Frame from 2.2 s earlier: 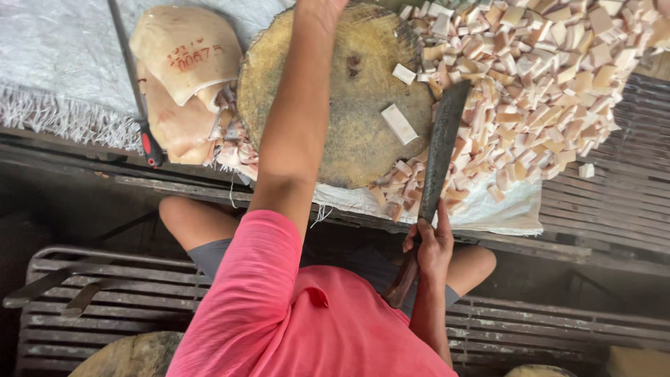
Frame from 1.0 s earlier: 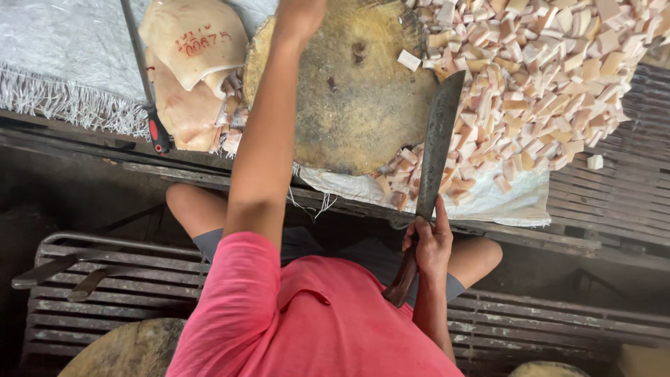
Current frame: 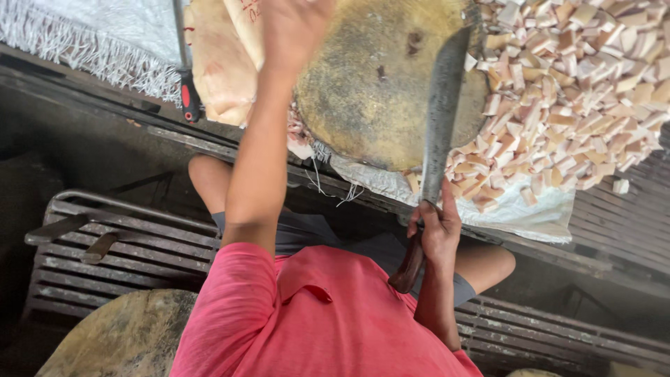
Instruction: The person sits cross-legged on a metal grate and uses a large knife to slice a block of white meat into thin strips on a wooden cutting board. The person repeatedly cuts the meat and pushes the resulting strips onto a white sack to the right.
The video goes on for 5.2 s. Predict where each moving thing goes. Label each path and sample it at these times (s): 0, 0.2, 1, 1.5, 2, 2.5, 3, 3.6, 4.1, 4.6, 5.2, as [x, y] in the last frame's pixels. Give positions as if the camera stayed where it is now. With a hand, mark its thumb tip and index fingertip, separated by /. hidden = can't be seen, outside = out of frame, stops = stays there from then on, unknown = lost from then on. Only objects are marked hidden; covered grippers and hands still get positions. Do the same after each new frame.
large knife: [438, 136] [488, 162] [485, 167] [431, 149] [512, 162] [415, 157] [399, 135] [403, 139] [449, 144] [408, 131] [426, 139]
stamped pork skin slab: [360, 61] [415, 87] [432, 112] [392, 107] [397, 112] [391, 116] [368, 137] [361, 147] [387, 128] [382, 129] [378, 133]
half slab of pork skin: hidden hidden hidden hidden hidden hidden [421, 124] [421, 124] [470, 120] stops
right hand: [425, 205]/[445, 176] [453, 227]/[479, 205] [455, 232]/[480, 208] [428, 225]/[443, 201] [472, 235]/[504, 220] [426, 232]/[437, 206] [409, 205]/[420, 180] [411, 211]/[423, 181] [444, 205]/[460, 178] [416, 207]/[427, 177] [425, 216]/[439, 187]

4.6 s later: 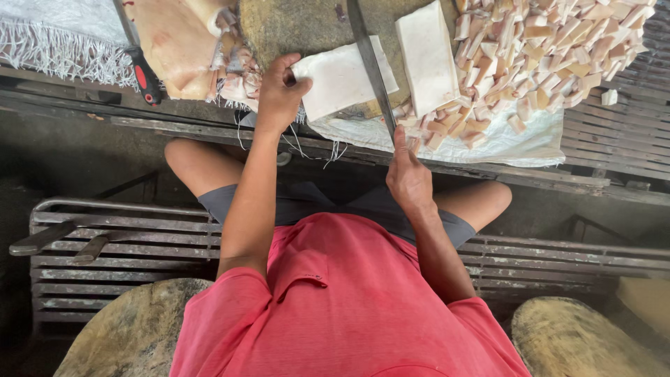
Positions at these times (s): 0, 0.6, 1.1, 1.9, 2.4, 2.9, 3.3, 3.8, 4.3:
large knife: [376, 79] [395, 84] [384, 87] [378, 79] [462, 96] [465, 97] [468, 99] [436, 80] [456, 77]
stamped pork skin slab: [343, 78] [341, 83] [355, 80] [368, 75] [384, 71] [394, 89] [389, 93] [374, 82] hidden
left hand: [310, 80]/[297, 56] [312, 87]/[301, 65] [326, 84]/[315, 63] [328, 77]/[317, 53] [374, 101]/[364, 33] [355, 85]/[416, 56] [362, 93]/[385, 65] [386, 87]/[382, 66] outside
right hand: [397, 159]/[403, 125] [407, 166]/[417, 133] [407, 161]/[416, 135] [402, 161]/[409, 130] [444, 161]/[467, 130] [445, 166]/[470, 136] [444, 164]/[470, 137] [424, 153]/[446, 120] [440, 150]/[462, 118]

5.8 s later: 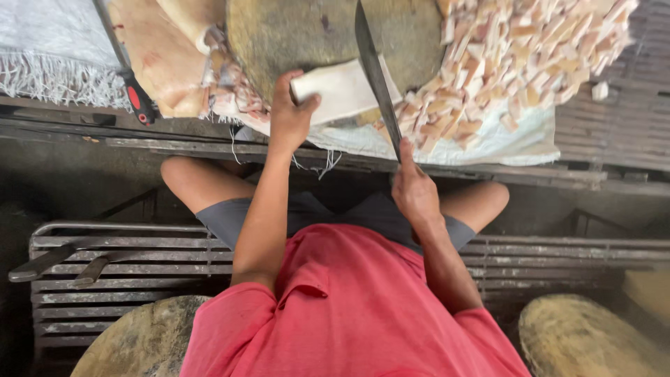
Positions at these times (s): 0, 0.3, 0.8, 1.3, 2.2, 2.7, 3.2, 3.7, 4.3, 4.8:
large knife: [381, 92] [489, 72] [417, 79] [381, 84] [431, 86] [377, 108] [369, 101] [369, 94] [437, 95] [397, 91]
half slab of pork skin: [343, 90] [349, 82] [350, 83] [347, 87] [367, 74] [352, 63] [333, 70] [331, 69] outside hidden
left hand: [320, 92]/[303, 69] [325, 89]/[308, 66] [323, 90]/[312, 71] [330, 89]/[317, 70] [360, 103]/[327, 70] [374, 70]/[328, 53] [320, 63]/[325, 49] [335, 73]/[331, 41] outside [182, 35]/[139, 21]
right hand: [404, 168]/[410, 134] [449, 165]/[480, 137] [424, 160]/[439, 127] [403, 164]/[411, 129] [434, 159]/[445, 128] [406, 176]/[409, 144] [415, 183]/[404, 147] [409, 178]/[412, 147] [435, 164]/[451, 132] [401, 159]/[413, 122]

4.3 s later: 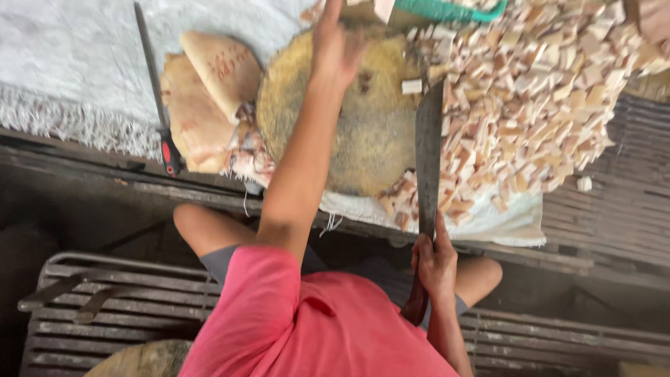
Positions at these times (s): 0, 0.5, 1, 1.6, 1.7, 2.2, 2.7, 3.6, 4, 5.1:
large knife: [427, 178] [392, 172] [288, 133] [372, 150] [409, 154] [398, 163] [394, 170] [379, 162] [395, 164] [401, 170]
stamped pork skin slab: [223, 69] [223, 69] [232, 73] [322, 125] [357, 133] [362, 132] [356, 146] [354, 151] [348, 162] [338, 158]
left hand: [333, 11]/[340, 10] [216, 109]/[184, 97] [241, 102]/[211, 78] [307, 100]/[294, 93] [330, 99]/[318, 94] [347, 149]/[332, 126] [351, 174]/[340, 156] [344, 191]/[342, 174] [344, 201]/[341, 183] [312, 158]/[310, 156]
right hand: [424, 238]/[439, 211] [392, 231]/[404, 199] [305, 190]/[311, 158] [372, 215]/[387, 185] [398, 224]/[417, 195] [400, 231]/[413, 205] [401, 235]/[414, 211] [388, 240]/[398, 214] [399, 233]/[412, 209] [399, 234]/[415, 208]

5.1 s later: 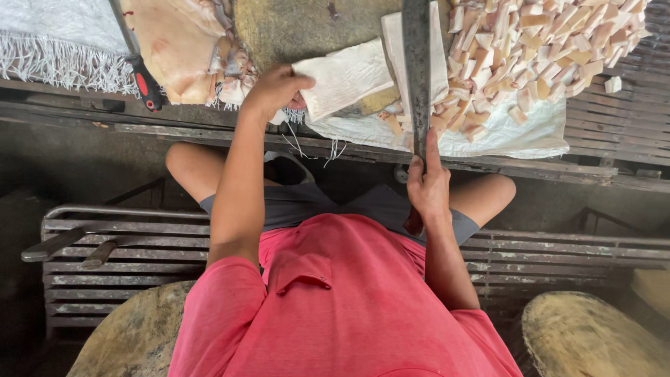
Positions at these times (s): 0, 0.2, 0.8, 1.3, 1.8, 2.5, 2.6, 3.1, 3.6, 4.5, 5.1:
large knife: [419, 84] [404, 75] [584, 112] [393, 76] [464, 70] [375, 79] [361, 79] [461, 88] [449, 79] [381, 98] [394, 73]
stamped pork skin slab: [343, 79] [342, 80] [342, 81] [344, 79] [345, 77] [347, 75] [348, 74] [349, 74] [371, 76] [375, 38] [375, 38]
half slab of pork skin: [415, 58] [415, 53] [415, 53] [415, 53] [415, 53] [415, 53] [415, 53] [415, 53] [415, 53] outside [333, 82]
left hand: [313, 79]/[311, 79] [314, 79]/[301, 86] [312, 87]/[307, 84] [322, 85]/[316, 82] [321, 85]/[314, 80] [334, 79]/[320, 66] [332, 80]/[315, 64] [319, 92]/[306, 72] [376, 32]/[373, 10] outside [314, 83]/[306, 69]
right hand: [418, 159]/[436, 127] [410, 161]/[425, 128] [451, 162]/[486, 145] [401, 159]/[412, 129] [438, 159]/[463, 134] [393, 162]/[402, 131] [388, 163]/[394, 131] [408, 159]/[418, 131] [432, 158]/[453, 127] [396, 175]/[407, 144] [406, 144]/[415, 112]

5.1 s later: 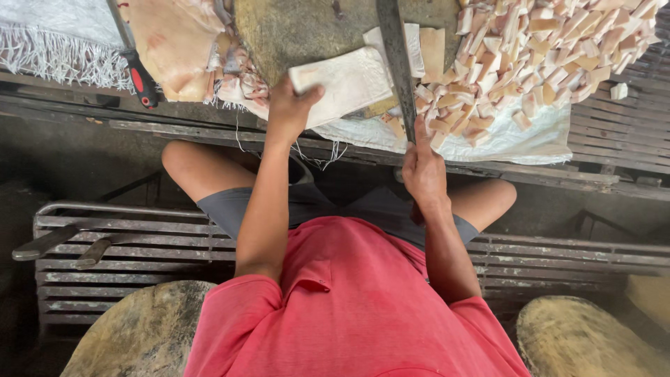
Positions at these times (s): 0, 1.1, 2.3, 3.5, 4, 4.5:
large knife: [402, 79] [527, 80] [380, 76] [444, 82] [428, 81] [397, 95]
half slab of pork skin: [341, 86] [343, 81] [344, 79] [366, 62] [382, 55] [372, 49]
left hand: [322, 86]/[314, 71] [329, 89]/[317, 78] [335, 85]/[318, 68] [384, 87]/[338, 47] [388, 54]/[321, 47] [394, 58]/[324, 45]
right hand: [411, 150]/[422, 118] [467, 161]/[512, 146] [401, 158]/[407, 122] [444, 164]/[460, 134] [435, 167]/[450, 137] [420, 164]/[425, 133]

